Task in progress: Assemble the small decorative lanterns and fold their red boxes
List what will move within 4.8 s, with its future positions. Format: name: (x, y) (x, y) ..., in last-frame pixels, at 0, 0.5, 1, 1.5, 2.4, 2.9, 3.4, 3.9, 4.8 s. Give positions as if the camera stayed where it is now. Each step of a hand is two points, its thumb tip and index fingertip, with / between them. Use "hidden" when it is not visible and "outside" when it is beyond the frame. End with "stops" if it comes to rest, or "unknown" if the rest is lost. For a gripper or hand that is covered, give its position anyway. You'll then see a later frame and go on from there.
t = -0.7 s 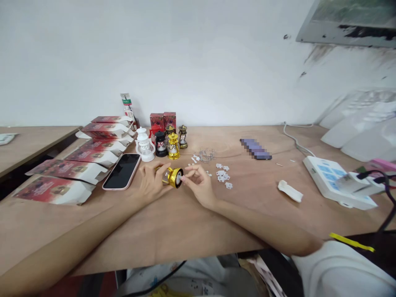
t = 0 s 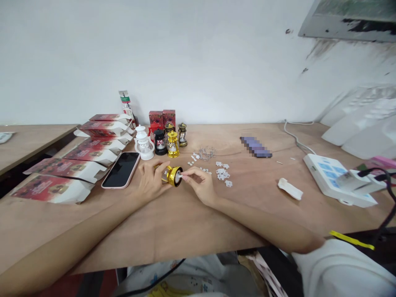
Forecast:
large gold lantern: (172, 176) (171, 175) (171, 175) (171, 175) (172, 179) (172, 179) (170, 182) (171, 184) (168, 184)
small white battery cover: (178, 177) (178, 175) (178, 176) (178, 176) (177, 181) (178, 182) (174, 186) (175, 189) (171, 193)
left hand: (174, 178)/(170, 162) (174, 177)/(169, 162) (174, 177)/(169, 161) (174, 178)/(169, 162) (175, 182)/(171, 165) (175, 181)/(172, 166) (171, 180)/(175, 172) (173, 185)/(178, 175) (170, 181)/(172, 176)
right hand: (182, 175)/(181, 178) (183, 176)/(184, 175) (181, 176)/(185, 174) (179, 178)/(185, 171) (178, 181)/(183, 174) (177, 182)/(183, 174) (195, 161)/(189, 168) (214, 155)/(213, 155) (198, 159)/(197, 161)

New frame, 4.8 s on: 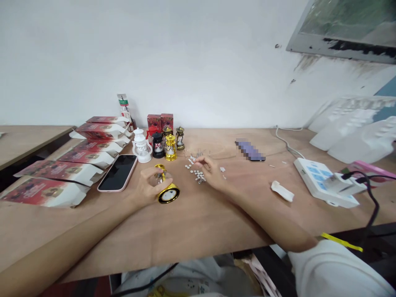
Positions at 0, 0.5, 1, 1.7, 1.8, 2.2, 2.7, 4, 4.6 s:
large gold lantern: (166, 186) (154, 165) (156, 165) (158, 165) (161, 168) (166, 171) (167, 171) (172, 170) (181, 174)
small white battery cover: (169, 196) (145, 158) hidden hidden hidden hidden hidden hidden hidden
thin wire lantern handle: (194, 161) (182, 181) (174, 189) (176, 178) (178, 177) (178, 177) (178, 177) (187, 171) hidden
left hand: (168, 184)/(170, 179) (154, 164)/(150, 155) unknown
right hand: (196, 162)/(195, 164) (177, 189)/(183, 189) (173, 199)/(175, 186) (180, 187)/(182, 174) (180, 185)/(184, 172) (179, 186)/(183, 172) (178, 186)/(183, 172) (191, 177)/(182, 165) (177, 195)/(165, 188)

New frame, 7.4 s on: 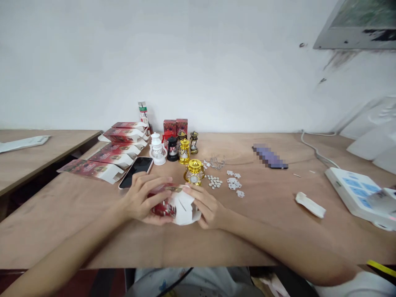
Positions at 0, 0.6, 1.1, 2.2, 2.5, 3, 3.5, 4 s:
red printed lantern box: (170, 203) (159, 192) (164, 189) (161, 192) (162, 191) (163, 192) (164, 192) (167, 193)
left hand: (174, 217)/(174, 193) (173, 205)/(186, 197) (176, 208)/(181, 197) (180, 207)/(183, 197) (181, 207)/(184, 196) (182, 209)/(184, 200) (186, 217)/(186, 198) (187, 219)/(187, 199)
right hand: (197, 209)/(183, 197) (190, 199)/(192, 205) (190, 199)/(190, 188) (187, 205)/(189, 199) (188, 200)/(190, 196) (186, 207)/(186, 204) (186, 208)/(184, 191) (183, 208)/(183, 195)

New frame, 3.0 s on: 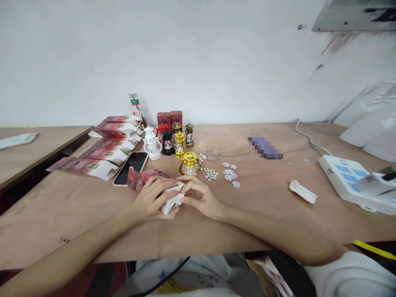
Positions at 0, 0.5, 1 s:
left hand: (178, 203)/(179, 194) (182, 210)/(181, 191) (183, 212)/(181, 193)
right hand: (181, 200)/(181, 198) (181, 202)/(179, 185) (178, 202)/(179, 189)

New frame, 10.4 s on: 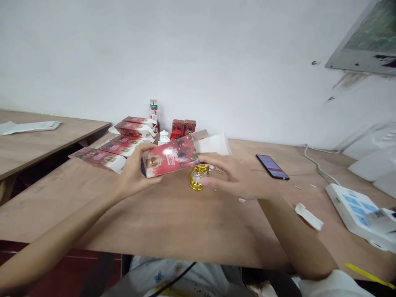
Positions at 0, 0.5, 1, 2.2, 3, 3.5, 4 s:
large gold lantern: (198, 177) (198, 177) (201, 176) (187, 157) hidden hidden hidden
red printed lantern box: (172, 157) (178, 160) hidden (186, 167) (187, 166) (222, 118) (201, 131)
left hand: (166, 178)/(160, 151) (178, 172)/(171, 136) unknown
right hand: (199, 175)/(191, 174) (208, 146)/(198, 138) (200, 182)/(197, 159) (196, 144)/(188, 148) (186, 166)/(178, 155) (219, 123)/(221, 104) (201, 132)/(200, 122)

